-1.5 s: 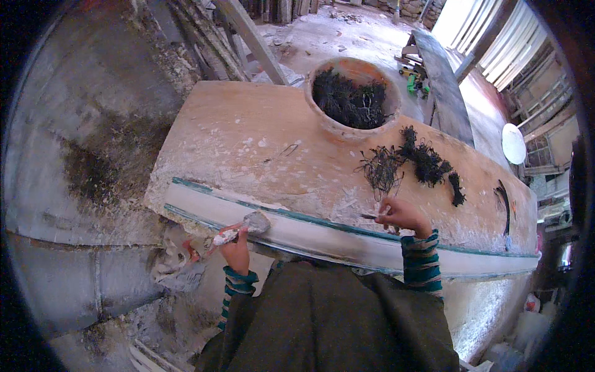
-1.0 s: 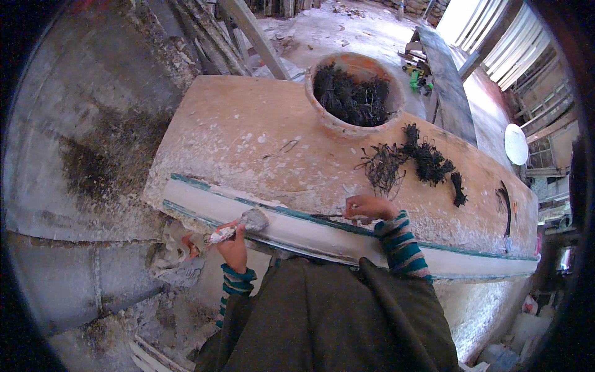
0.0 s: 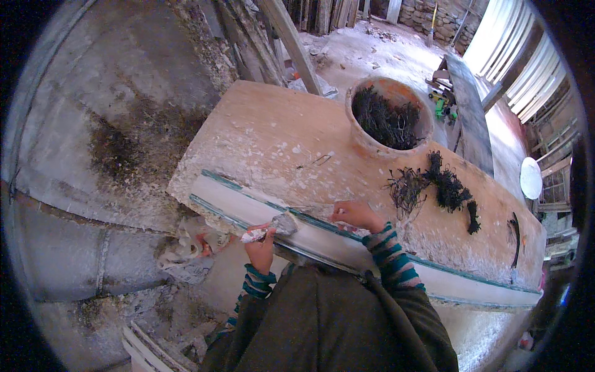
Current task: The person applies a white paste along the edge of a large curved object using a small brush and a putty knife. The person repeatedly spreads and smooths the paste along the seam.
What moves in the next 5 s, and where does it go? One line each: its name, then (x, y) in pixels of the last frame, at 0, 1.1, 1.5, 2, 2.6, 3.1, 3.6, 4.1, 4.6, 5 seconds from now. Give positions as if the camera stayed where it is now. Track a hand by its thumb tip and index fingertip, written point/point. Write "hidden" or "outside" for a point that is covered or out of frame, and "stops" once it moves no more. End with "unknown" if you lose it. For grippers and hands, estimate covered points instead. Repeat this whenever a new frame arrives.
plaster-covered paintbrush: (272, 228) (310, 225) (197, 188) (191, 175) (189, 170) (201, 192) stops
metal putty knife: (324, 212) (360, 226) (364, 234) (306, 210) (313, 216) (328, 216) (305, 211) (315, 207) (299, 208) (295, 209)
left hand: (274, 229)/(266, 225) (303, 217)/(295, 216) (200, 183)/(192, 186) (190, 171)/(185, 174) (189, 167)/(187, 168) (196, 188)/(197, 187) stops
right hand: (327, 216)/(334, 217) (366, 229)/(370, 229) (369, 237)/(373, 237) (310, 217)/(318, 218) (316, 222)/(326, 219) (328, 223)/(337, 219) (309, 218)/(318, 214) (315, 216)/(323, 211) (305, 216)/(314, 211) (302, 215)/(311, 212)

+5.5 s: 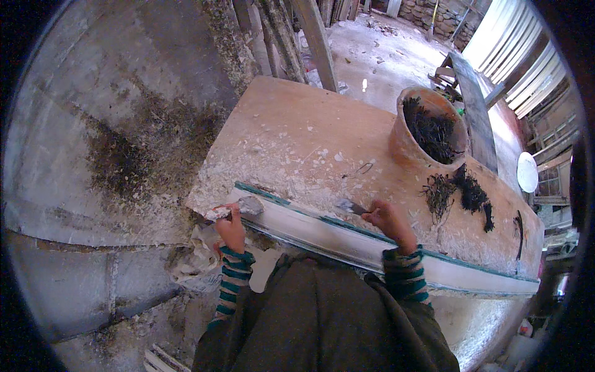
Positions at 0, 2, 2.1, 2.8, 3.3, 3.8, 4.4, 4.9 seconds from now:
plaster-covered paintbrush: (237, 209) (237, 211) (237, 212) (233, 211) (231, 215) (230, 215) (231, 215) (225, 222)
metal putty knife: (359, 210) (378, 218) (375, 219) (366, 224) (377, 225) (358, 232) (389, 216) (366, 226)
left hand: (234, 205)/(234, 205) (234, 209)/(231, 207) (234, 209)/(231, 207) (229, 209)/(229, 212) (227, 211)/(226, 213) (225, 209)/(224, 211) (225, 211)/(223, 212) (219, 219)/(217, 218)
right hand: (362, 219)/(371, 215) (385, 224)/(382, 218) (384, 226)/(380, 220) (380, 222)/(381, 224) (383, 225)/(382, 226) (365, 237)/(367, 236) (393, 219)/(394, 219) (376, 227)/(378, 226)

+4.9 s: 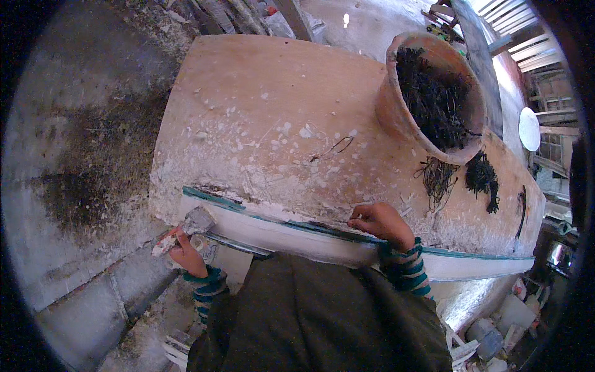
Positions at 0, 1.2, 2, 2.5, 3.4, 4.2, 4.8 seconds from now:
plaster-covered paintbrush: (187, 229) (186, 228) (188, 228) (187, 229) (280, 227) (242, 234) (232, 242)
metal putty knife: (344, 221) (366, 215) (324, 217) (345, 209) (359, 197) (345, 218) (313, 217)
left hand: (179, 230)/(179, 226) (178, 229)/(176, 226) (181, 229)/(180, 225) (181, 228)/(179, 224) (275, 223)/(272, 221) (241, 232)/(235, 230) (225, 242)/(218, 240)
right hand: (356, 224)/(360, 219) (375, 218)/(378, 216) (338, 219)/(343, 213) (349, 217)/(354, 213) (368, 204)/(373, 202) (355, 226)/(354, 217) (329, 222)/(332, 214)

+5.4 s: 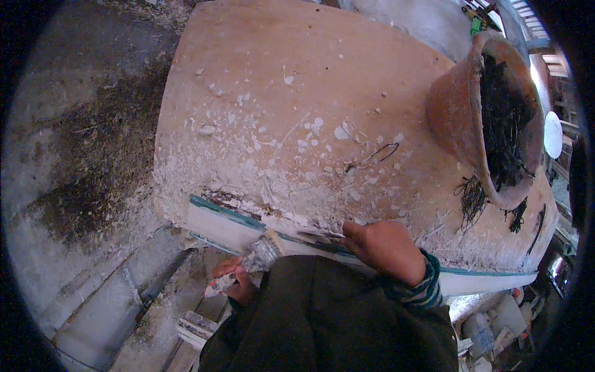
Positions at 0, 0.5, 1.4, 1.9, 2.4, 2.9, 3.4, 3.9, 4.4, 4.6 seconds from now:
metal putty knife: (333, 236) (356, 231) (321, 231) (323, 234) (350, 232) (374, 243) (374, 237) (351, 240) (359, 245) (331, 234)
right hand: (348, 246)/(355, 238) (356, 245)/(365, 241) (334, 240)/(343, 233) (336, 250)/(341, 242) (367, 245)/(373, 233) (392, 252)/(399, 242) (385, 250)/(392, 242) (369, 250)/(376, 243) (377, 251)/(383, 243) (356, 243)/(364, 238)

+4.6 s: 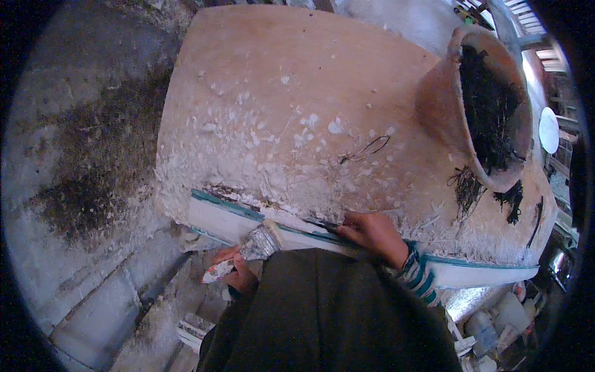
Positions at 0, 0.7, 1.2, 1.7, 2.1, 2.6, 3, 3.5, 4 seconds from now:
plaster-covered paintbrush: (245, 252) (249, 251) (249, 252) (232, 247) (311, 240) (198, 229) (214, 232) (213, 232) (218, 231)
metal putty knife: (329, 226) (328, 225) (315, 218) (357, 219) (373, 241) (331, 249) (260, 224) (244, 216) hidden
left hand: (240, 255)/(231, 252) (244, 256)/(235, 252) (245, 257)/(235, 255) (235, 249)/(227, 244) (308, 236)/(303, 231) (193, 230)/(190, 230) (213, 233)/(208, 232) (212, 234)/(206, 233) (216, 231)/(211, 231)
right hand: (354, 234)/(361, 229) (345, 230)/(354, 225) (331, 225)/(339, 217) (368, 232)/(379, 225) (382, 256)/(392, 250) (343, 259)/(345, 247) (283, 236)/(291, 235) (250, 211)/(257, 204) (233, 226)/(236, 217)

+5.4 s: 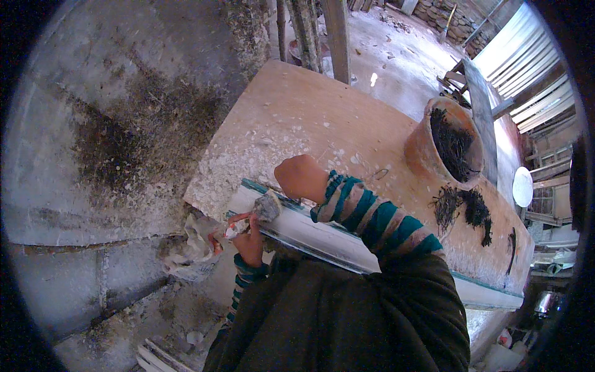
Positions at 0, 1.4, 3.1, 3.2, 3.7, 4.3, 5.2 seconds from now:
plaster-covered paintbrush: (256, 215) (317, 231) (255, 212) (254, 212) (257, 213) (262, 218) (251, 211)
metal putty knife: hidden (366, 206) (276, 174) (276, 172) (275, 181) (298, 181) (337, 181)
left hand: (253, 217)/(247, 216) (310, 226)/(302, 223) (254, 209)/(248, 210) (254, 208)/(248, 209) (257, 210)/(250, 209) (260, 214)/(255, 213) (250, 206)/(244, 204)
right hand: (285, 184)/(288, 181) (376, 223)/(379, 213) (277, 157)/(277, 176) (276, 156)/(276, 175) (272, 165)/(276, 182) (252, 172)/(258, 178) (340, 166)/(329, 176)

